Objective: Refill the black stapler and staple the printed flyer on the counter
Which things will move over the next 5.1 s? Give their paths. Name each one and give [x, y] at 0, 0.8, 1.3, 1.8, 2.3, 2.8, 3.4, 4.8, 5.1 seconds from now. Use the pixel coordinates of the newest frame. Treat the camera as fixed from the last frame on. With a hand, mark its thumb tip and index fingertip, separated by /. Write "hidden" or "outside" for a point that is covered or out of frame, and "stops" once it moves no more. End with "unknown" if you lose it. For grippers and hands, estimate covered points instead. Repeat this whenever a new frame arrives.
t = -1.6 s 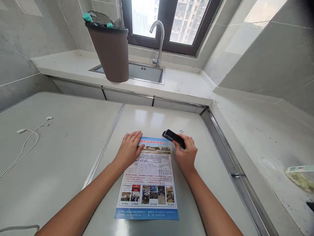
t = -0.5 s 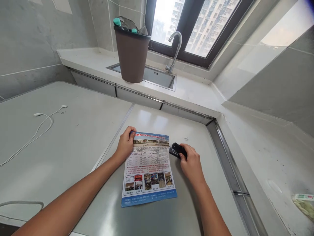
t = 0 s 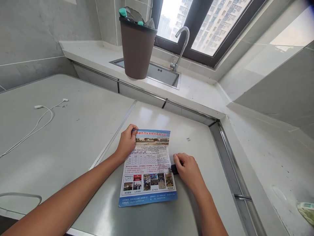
black stapler: [176, 169] [171, 171] [170, 171] [169, 172] [170, 172] [169, 172] [168, 172] [190, 171] [189, 170]
right hand: [174, 154]/[178, 167] [170, 157]/[175, 171] [170, 158]/[172, 171] [171, 160]/[173, 171] [171, 159]/[171, 171] [170, 159]/[171, 170] [167, 158]/[168, 169] [165, 158]/[165, 165] [165, 159]/[164, 165]

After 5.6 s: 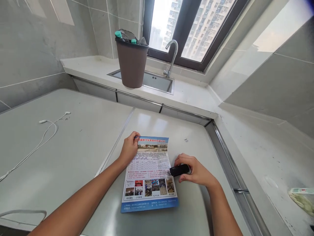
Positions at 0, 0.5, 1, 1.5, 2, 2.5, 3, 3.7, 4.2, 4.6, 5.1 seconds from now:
black stapler: [180, 170] [193, 153] [143, 161] [171, 169] [186, 172] [186, 172] [186, 172] [186, 172] [186, 172] [157, 161] [134, 154]
printed flyer: [150, 172] [151, 175] [145, 185] [184, 193] [202, 178] [202, 178] [202, 178] [202, 178] [187, 177] [151, 171] [116, 170]
short staple strips: [186, 140] [186, 140] [186, 140] [186, 140] [186, 140] [186, 140] [186, 140] [186, 140] [185, 139] [172, 136] [157, 132]
left hand: [139, 138]/[141, 139] [140, 138]/[143, 139] [138, 134]/[140, 133] [127, 129]/[126, 135] [129, 131]/[126, 142] [130, 133]/[124, 145] [134, 139]/[135, 148] [130, 134]/[129, 152] [117, 128]/[112, 142] [104, 124]/[103, 139] [101, 123]/[101, 138]
right hand: [176, 179]/[176, 170] [191, 156]/[194, 157] [145, 167]/[147, 163] [174, 174]/[174, 169] [213, 162]/[207, 167] [213, 160]/[210, 166] [211, 160]/[210, 167] [209, 159]/[208, 167] [183, 151]/[184, 142] [161, 144]/[160, 133] [146, 137]/[139, 126]

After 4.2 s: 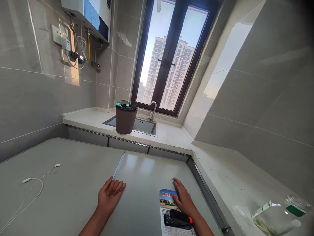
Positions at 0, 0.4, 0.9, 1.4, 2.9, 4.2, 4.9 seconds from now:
black stapler: [178, 220] [151, 210] [129, 206] [129, 206] [137, 206] [156, 205] [156, 204]
printed flyer: [175, 216] [149, 218] [127, 216] [158, 221] stops
short staple strips: [173, 180] [162, 177] [148, 175] [134, 172] stops
left hand: [114, 177]/[108, 194] [103, 174]/[99, 191] [101, 174]/[97, 191] [104, 174]/[99, 190] [115, 175]/[109, 191] [142, 215]/[145, 208] [143, 213]/[144, 208]
right hand: [174, 193]/[173, 182] [153, 188]/[151, 176] [139, 183]/[133, 171] [190, 200]/[191, 205] [141, 212]/[139, 201] [169, 201]/[163, 198] [163, 203]/[162, 194]

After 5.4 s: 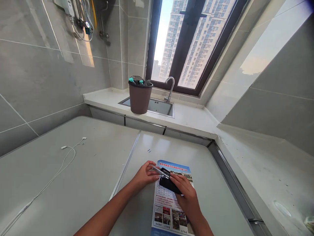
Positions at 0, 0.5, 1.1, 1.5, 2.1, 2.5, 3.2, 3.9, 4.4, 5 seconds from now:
black stapler: [169, 182] [171, 179] [175, 178] stops
small staple strip: hidden hidden hidden hidden [163, 181] [162, 181] hidden hidden [166, 194] [164, 195]
left hand: [159, 177]/[157, 167] [155, 171]/[157, 167] [154, 164]/[157, 168] [156, 166]/[161, 173] [163, 186]/[163, 183] [164, 189]/[165, 184] [158, 172]/[159, 184] [163, 192]/[166, 199] [164, 196]/[167, 204] [166, 201]/[166, 212]
right hand: [178, 188]/[170, 178] [179, 185]/[173, 176] [175, 182]/[176, 174] [173, 185]/[172, 177] [168, 195]/[165, 185] [166, 192]/[162, 184] [182, 181]/[181, 175] [171, 190]/[171, 184] [169, 193]/[169, 187] [167, 198]/[164, 194]

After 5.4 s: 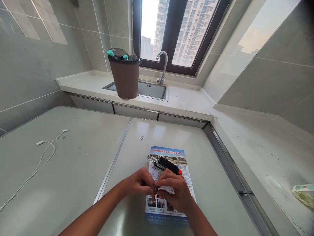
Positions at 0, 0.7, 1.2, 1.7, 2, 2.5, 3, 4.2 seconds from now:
small staple strip: [155, 187] [155, 190] [169, 175] [186, 154] [186, 146] stops
left hand: [156, 193]/[157, 201] [154, 194]/[156, 202] [154, 186]/[154, 196] [151, 175]/[151, 187] [149, 175]/[146, 185] [146, 164]/[142, 174] [142, 154]/[135, 164] [141, 139]/[143, 139]
right hand: [157, 192]/[154, 185] [157, 195]/[153, 187] [169, 180]/[170, 172] [187, 155]/[187, 153] [187, 146]/[187, 145] [189, 149]/[193, 144] [188, 153]/[189, 149] [188, 153]/[187, 150]

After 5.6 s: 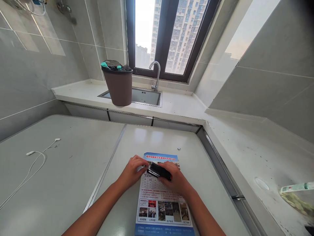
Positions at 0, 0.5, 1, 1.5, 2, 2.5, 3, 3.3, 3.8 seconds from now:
black stapler: [159, 172] [159, 171] [159, 171] [165, 171] [160, 181] [175, 159] [176, 158] [179, 158] [187, 156]
printed flyer: [162, 190] [162, 190] [162, 190] [162, 190] [162, 190] [162, 190] [156, 197] [160, 199] [155, 199]
left hand: [147, 167]/[150, 166] [146, 167]/[149, 166] [147, 167]/[150, 166] [145, 171]/[147, 168] [151, 184]/[151, 170] [149, 172]/[146, 156] [145, 173]/[151, 165] [143, 167]/[151, 165] [146, 168]/[150, 163]
right hand: [161, 178]/[157, 166] [161, 178]/[156, 166] [160, 178]/[156, 167] [166, 175]/[163, 166] [159, 186]/[156, 177] [175, 160]/[175, 154] [176, 159]/[176, 153] [179, 159]/[180, 153] [188, 156]/[190, 152]

